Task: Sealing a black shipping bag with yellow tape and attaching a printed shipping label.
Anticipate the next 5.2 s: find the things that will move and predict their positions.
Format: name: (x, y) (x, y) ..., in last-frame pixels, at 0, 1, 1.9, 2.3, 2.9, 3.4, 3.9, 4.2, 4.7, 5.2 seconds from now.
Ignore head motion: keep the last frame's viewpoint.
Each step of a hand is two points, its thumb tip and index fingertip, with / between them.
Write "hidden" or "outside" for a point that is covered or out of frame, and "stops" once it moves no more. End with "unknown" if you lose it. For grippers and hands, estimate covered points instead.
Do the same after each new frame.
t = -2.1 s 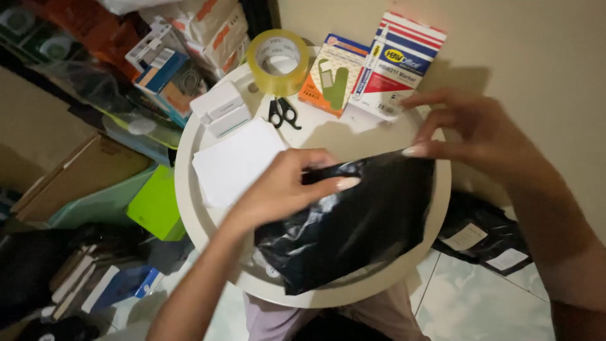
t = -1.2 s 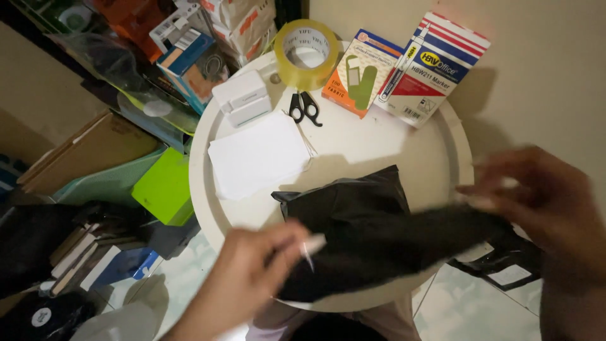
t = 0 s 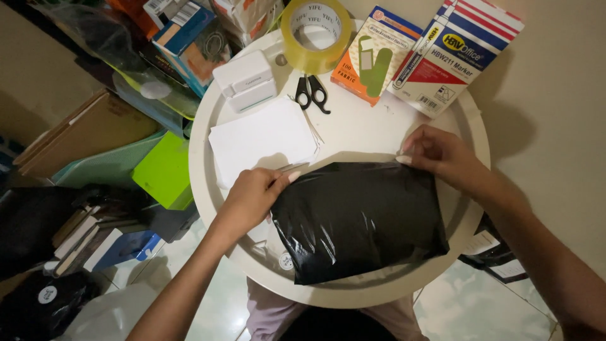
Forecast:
black plastic shipping bag: (358, 220) (356, 224) (357, 241) stops
roll of yellowish packing tape: (316, 33) (316, 33) (320, 25) (313, 56) (318, 146) (348, 164) (366, 159) (352, 177) (311, 189) (279, 160)
left hand: (287, 176)/(284, 194) (285, 176)/(284, 191) (263, 187)/(259, 186) (252, 148)/(222, 111) (287, 93)/(283, 81) (308, 98)/(305, 88) (394, 60)/(405, 58) (389, 60)/(395, 65) outside outside/(288, 10)
right hand: (403, 161)/(399, 146) (395, 182)/(371, 156) (331, 64)/(320, 41) (335, 108)/(337, 68) (332, 197)/(336, 167) (362, 200)/(367, 177) (366, 144)/(356, 127) (397, 91)/(378, 93) (306, 71)/(302, 85) (312, 96)/(316, 99)

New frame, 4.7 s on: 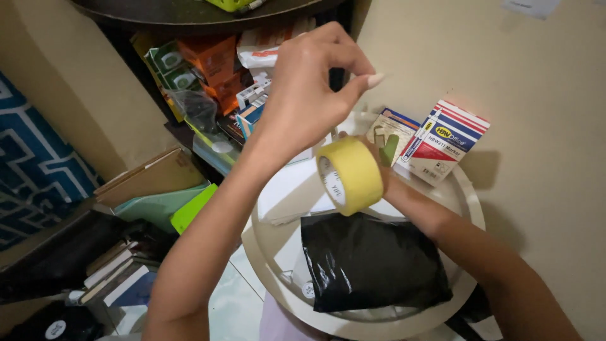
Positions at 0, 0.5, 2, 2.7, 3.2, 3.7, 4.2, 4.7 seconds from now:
roll of yellowish packing tape: (349, 175) (327, 169) (365, 190) (368, 187) (368, 185) (365, 184) stops
black-handled scissors: hidden hidden (434, 142) (433, 141) (435, 141) (450, 133) (400, 185) (401, 198)
strip of clear tape: hidden hidden hidden hidden hidden (389, 101) (386, 100) (386, 87)
left hand: (379, 78)/(367, 83) (348, 92)/(342, 98) (393, 123)/(389, 128) (391, 119)/(388, 126) (371, 135)/(390, 126) (368, 134)/(388, 95) (364, 136)/(381, 89) (364, 140)/(378, 80)
right hand: (337, 140)/(333, 149) (337, 162)/(340, 165) (464, 165)/(436, 134) (463, 160)/(437, 135) (467, 157)/(441, 135) (469, 148)/(459, 135) (406, 199)/(407, 178) (377, 199)/(357, 179)

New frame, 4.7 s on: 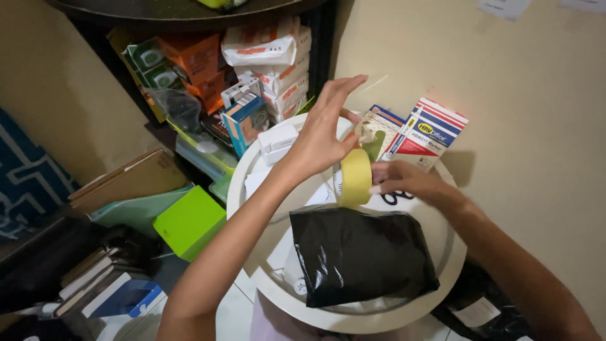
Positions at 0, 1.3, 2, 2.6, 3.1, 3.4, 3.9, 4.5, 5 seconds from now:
roll of yellowish packing tape: (354, 177) (359, 163) (348, 174) (352, 173) (351, 172) (349, 176) (348, 129) (327, 119) (319, 118)
strip of clear tape: (374, 83) hidden hidden (322, 93) (326, 104) (320, 108) hidden hidden hidden
left hand: (353, 136)/(367, 77) (343, 155)/(282, 82) (323, 151)/(319, 97) (321, 132)/(321, 100) (324, 127)/(329, 111) (311, 119)/(323, 113) (261, 132)/(289, 123) (272, 170)/(309, 169) (278, 179)/(311, 179)
right hand: (366, 195)/(347, 175) (368, 208)/(364, 197) (373, 220)/(359, 199) (368, 218)/(362, 195) (369, 218)/(361, 194) (372, 222)/(358, 197) (340, 162)/(340, 142) (310, 138)/(315, 133) (302, 135)/(307, 124)

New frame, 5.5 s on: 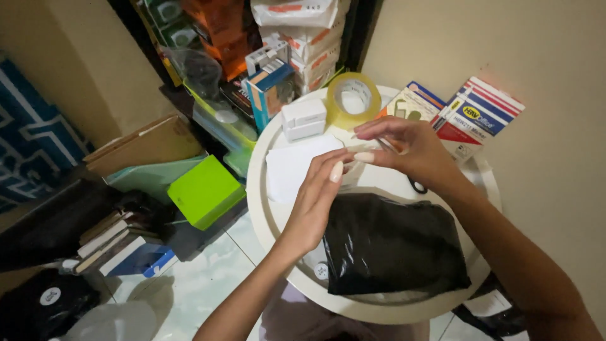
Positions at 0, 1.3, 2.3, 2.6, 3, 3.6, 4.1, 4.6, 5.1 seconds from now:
black plastic shipping bag: (394, 246) (393, 234) (427, 225) (441, 235) (451, 255) (462, 259) (469, 258) (452, 258) (443, 253)
strip of clear tape: (365, 147) (413, 152) hidden hidden (564, 167) (575, 170) (550, 189) (527, 207) (505, 224)
left hand: (335, 168)/(354, 156) (389, 214)/(351, 198) (432, 211)/(490, 181) (458, 227)/(491, 181) (511, 236)/(503, 204) (513, 242)/(488, 238) (492, 229)/(481, 234) (517, 226)/(492, 226) (486, 208)/(468, 214)
right hand: (363, 158)/(360, 136) (390, 225)/(419, 164) (449, 235)/(552, 184) (503, 257)/outside (521, 225)/(574, 185) (546, 229)/(588, 189) (591, 279)/(585, 278) (563, 304)/(539, 286) (520, 236)/(511, 238)

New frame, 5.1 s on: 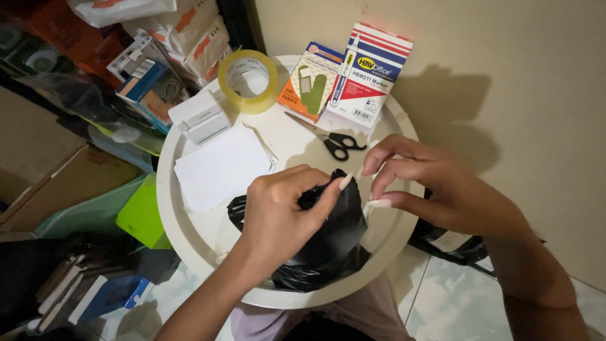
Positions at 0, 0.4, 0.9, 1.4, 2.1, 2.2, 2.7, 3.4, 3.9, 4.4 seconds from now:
black plastic shipping bag: (317, 235) (315, 235) (314, 232) (315, 231) (316, 234) (316, 234) (312, 236) (315, 235) (309, 237) (305, 219)
strip of clear tape: (366, 189) (362, 190) (356, 187) (355, 182) (365, 202) (364, 202) hidden hidden hidden hidden
left hand: (341, 179)/(329, 189) (340, 178)/(330, 186) (338, 177)/(330, 186) (337, 174)/(326, 188) (336, 186)/(332, 180) (341, 190)/(335, 174) (330, 192)/(328, 174) (325, 188)/(326, 173) (319, 184)/(328, 178) (266, 181)/(277, 159)
right hand: (379, 200)/(377, 202) (374, 199)/(371, 202) (359, 215)/(366, 199) (352, 212)/(360, 188) (354, 225)/(341, 166) (348, 226)/(337, 177) (345, 198)/(351, 195) (353, 207)/(340, 192) (362, 206)/(340, 191) (326, 223)/(326, 189)

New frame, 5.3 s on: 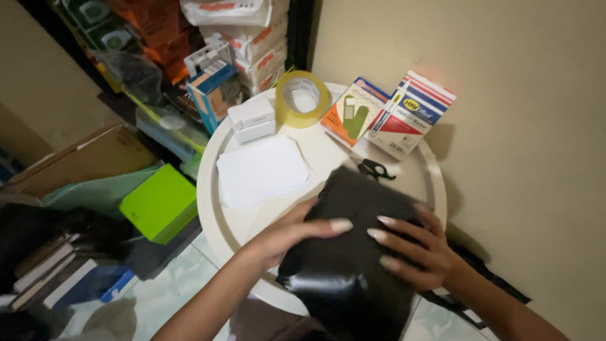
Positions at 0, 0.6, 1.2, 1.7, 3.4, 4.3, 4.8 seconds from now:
black plastic shipping bag: (355, 254) (386, 200) (363, 211) (353, 211) (343, 213) stops
white printed shipping label: hidden hidden outside outside (438, 41) (360, 187) (348, 200)
left hand: (344, 225)/(357, 209) (341, 219)/(326, 180) (362, 232)/(351, 194) (343, 228)/(335, 193) (319, 236)/(320, 208) (347, 220)/(340, 207) (345, 234)/(327, 218)
right hand: (390, 266)/(389, 263) (422, 169)/(398, 162) (346, 213)/(344, 167) (337, 212)/(339, 165) (429, 67)/(440, 92) (370, 145)/(370, 137) (347, 161)/(345, 143)

